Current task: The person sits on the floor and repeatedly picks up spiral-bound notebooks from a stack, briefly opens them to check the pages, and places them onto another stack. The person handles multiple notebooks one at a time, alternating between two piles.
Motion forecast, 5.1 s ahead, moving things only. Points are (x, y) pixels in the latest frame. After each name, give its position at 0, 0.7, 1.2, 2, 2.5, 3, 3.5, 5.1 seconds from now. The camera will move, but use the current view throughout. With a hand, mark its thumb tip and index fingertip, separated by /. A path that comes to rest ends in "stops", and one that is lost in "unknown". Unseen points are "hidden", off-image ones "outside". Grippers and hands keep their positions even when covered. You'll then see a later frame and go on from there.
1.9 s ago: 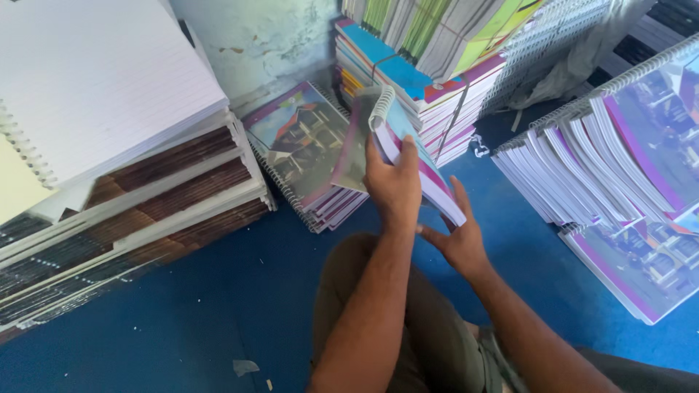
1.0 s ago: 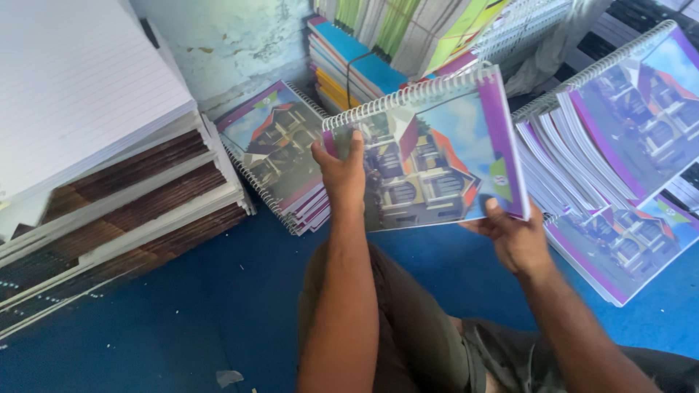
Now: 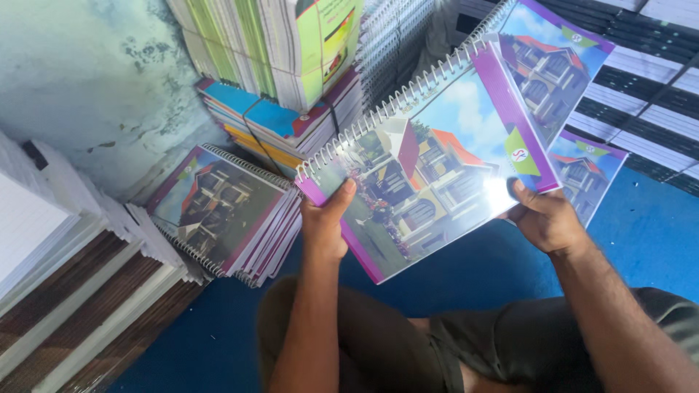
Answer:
purple spiral notebook with house cover: (428, 166) (525, 145) (618, 135) (617, 188) (556, 184) (550, 181) (551, 185) (530, 197)
left hand: (351, 184)/(342, 163) (420, 206)/(415, 185) (414, 204)/(413, 181) (412, 207)/(417, 193) (413, 204)/(417, 190) (411, 203)/(415, 190) (371, 187)/(374, 179) (269, 238)/(228, 210)
right hand: (515, 182)/(505, 160) (516, 210)/(523, 177) (602, 196)/(613, 159) (652, 206)/(641, 200) (581, 198)/(575, 199) (574, 197)/(573, 187) (574, 195)/(582, 190) (517, 196)/(545, 165)

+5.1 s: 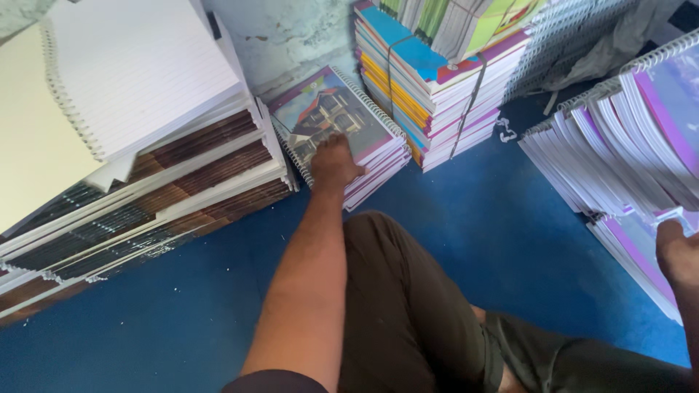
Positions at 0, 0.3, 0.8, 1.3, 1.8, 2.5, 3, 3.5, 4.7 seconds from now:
purple spiral notebook with house cover: (325, 122) (325, 122) (331, 111) (363, 112) (352, 97) (467, 74) (488, 85) (627, 186) outside
left hand: (368, 172)/(342, 131) (315, 163)/(294, 167) (307, 136)/(311, 137) (341, 148)/(340, 143) (351, 150)/(336, 147) (419, 176)/(406, 148) (438, 197)/(428, 168) (504, 238)/(505, 215) (510, 239)/(517, 226)
right hand: (650, 237)/outside (659, 239)/outside (670, 235)/outside (676, 230)/outside (695, 237)/outside outside outside/(690, 213) (610, 254)/(598, 228) outside

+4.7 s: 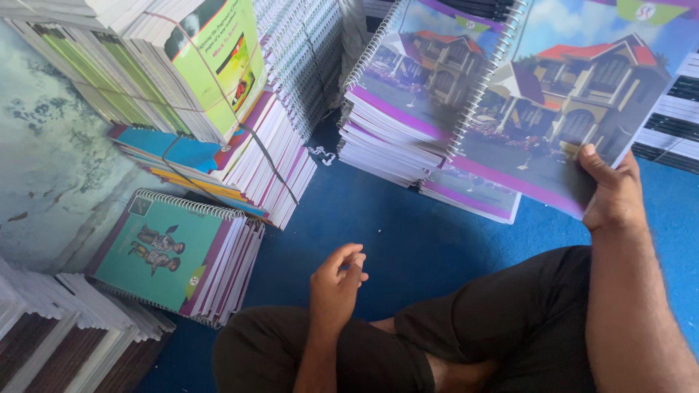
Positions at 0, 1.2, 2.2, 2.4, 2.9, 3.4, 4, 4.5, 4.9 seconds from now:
purple spiral notebook with house cover: (568, 98) (503, 156) (504, 149) (486, 169) stops
teal spiral notebook with two cartoon students: (162, 251) (162, 251) (162, 251) (162, 251) (162, 251) (169, 239) (168, 257) (189, 258) (205, 261)
left hand: (359, 258)/(359, 243) (363, 258)/(364, 245) (252, 234)/(237, 225) (216, 237)/(181, 231) (195, 264)/(158, 288) (187, 269)/(180, 277) (219, 275)/(189, 254) (238, 261)/(239, 249) (251, 260)/(245, 237)
right hand: (582, 147)/(589, 120) (525, 174)/(519, 178) (512, 169)/(564, 153) (518, 158)/(558, 132) (514, 161)/(528, 136) (513, 159)/(533, 133) (512, 159)/(531, 133) (503, 159)/(519, 134) (449, 178)/(476, 139)

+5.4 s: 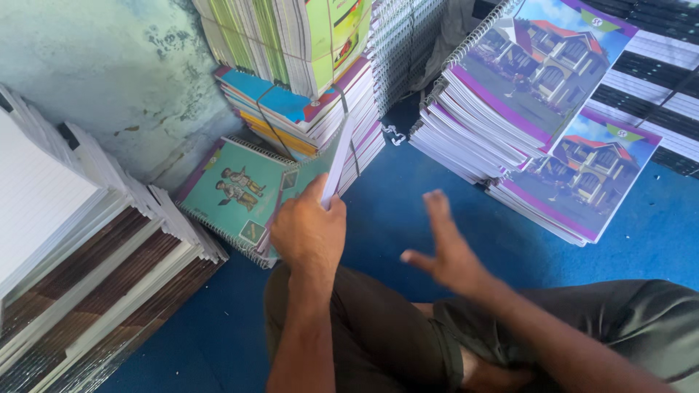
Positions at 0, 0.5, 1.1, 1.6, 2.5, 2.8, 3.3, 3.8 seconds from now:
teal spiral notebook with two cartoon students: (319, 180) (363, 172) (424, 177) (443, 187) (646, 139) outside (628, 178) (588, 179)
left hand: (334, 199)/(321, 173) (354, 186)/(337, 164) (367, 199)/(334, 173) (391, 234)/(389, 221) (410, 235)/(404, 209) (409, 238)/(407, 218) stops
right hand: (408, 257)/(434, 193) (382, 300)/(403, 209) (452, 227)/(456, 204) (489, 210)/(484, 181) (658, 179)/(666, 144) outside (661, 183)/(662, 170) (611, 189)/(620, 188)

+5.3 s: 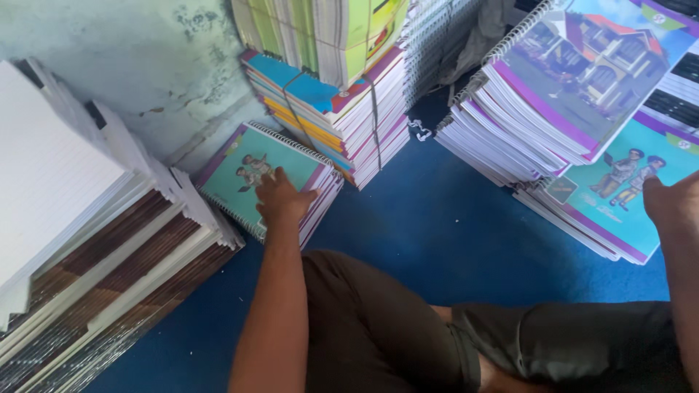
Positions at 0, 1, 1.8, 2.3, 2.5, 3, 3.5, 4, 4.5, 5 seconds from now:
teal spiral notebook with two cartoon students: (262, 177) (267, 177) (279, 186) (303, 188) (327, 195) (417, 252) (450, 262) (494, 207) (573, 188) outside
left hand: (318, 194)/(278, 169) (296, 206)/(296, 183) (322, 235)/(319, 190) (328, 202)/(334, 186) (348, 208)/(357, 186) (446, 284)/(451, 257) (491, 350)/(495, 331) (454, 311)/(418, 257) (496, 250)/(477, 215) (442, 209)/(427, 173)
right hand: (648, 180)/(693, 174) (648, 174)/outside (644, 178)/outside (633, 180)/outside (592, 185)/(635, 156) (504, 219)/(426, 240) (510, 233)/(478, 236) (548, 228)/(527, 190) (617, 207)/(612, 169) outside

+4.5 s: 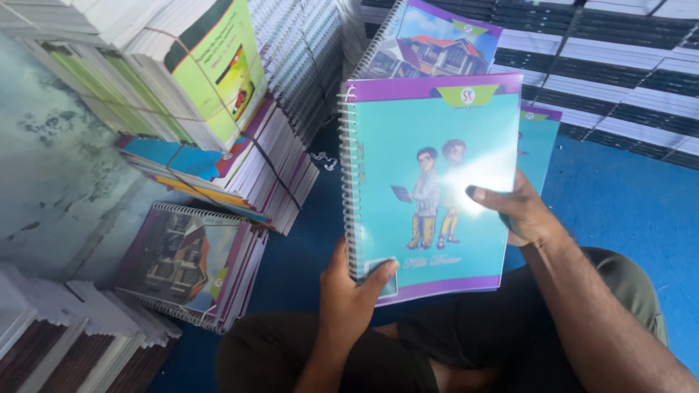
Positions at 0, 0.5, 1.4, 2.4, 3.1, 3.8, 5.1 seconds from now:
teal spiral notebook with two cartoon students: (431, 191) (535, 139) (516, 161) (508, 159) (504, 151) stops
purple spiral notebook with house cover: (180, 260) (180, 260) (180, 260) (180, 260) (180, 260) (180, 260) (195, 266)
left hand: (393, 262)/(373, 235) (347, 237)/(327, 207) (313, 244)/(303, 231) (312, 245)/(302, 232) (290, 242)/(281, 230) (262, 256)/(208, 232) (247, 290)/(239, 258)
right hand: (476, 194)/(467, 163) (562, 149)/(559, 121) (545, 156)/(540, 154) (514, 179)/(524, 182) (516, 169)/(542, 159) (504, 162)/(511, 158) (507, 165)/(544, 133)

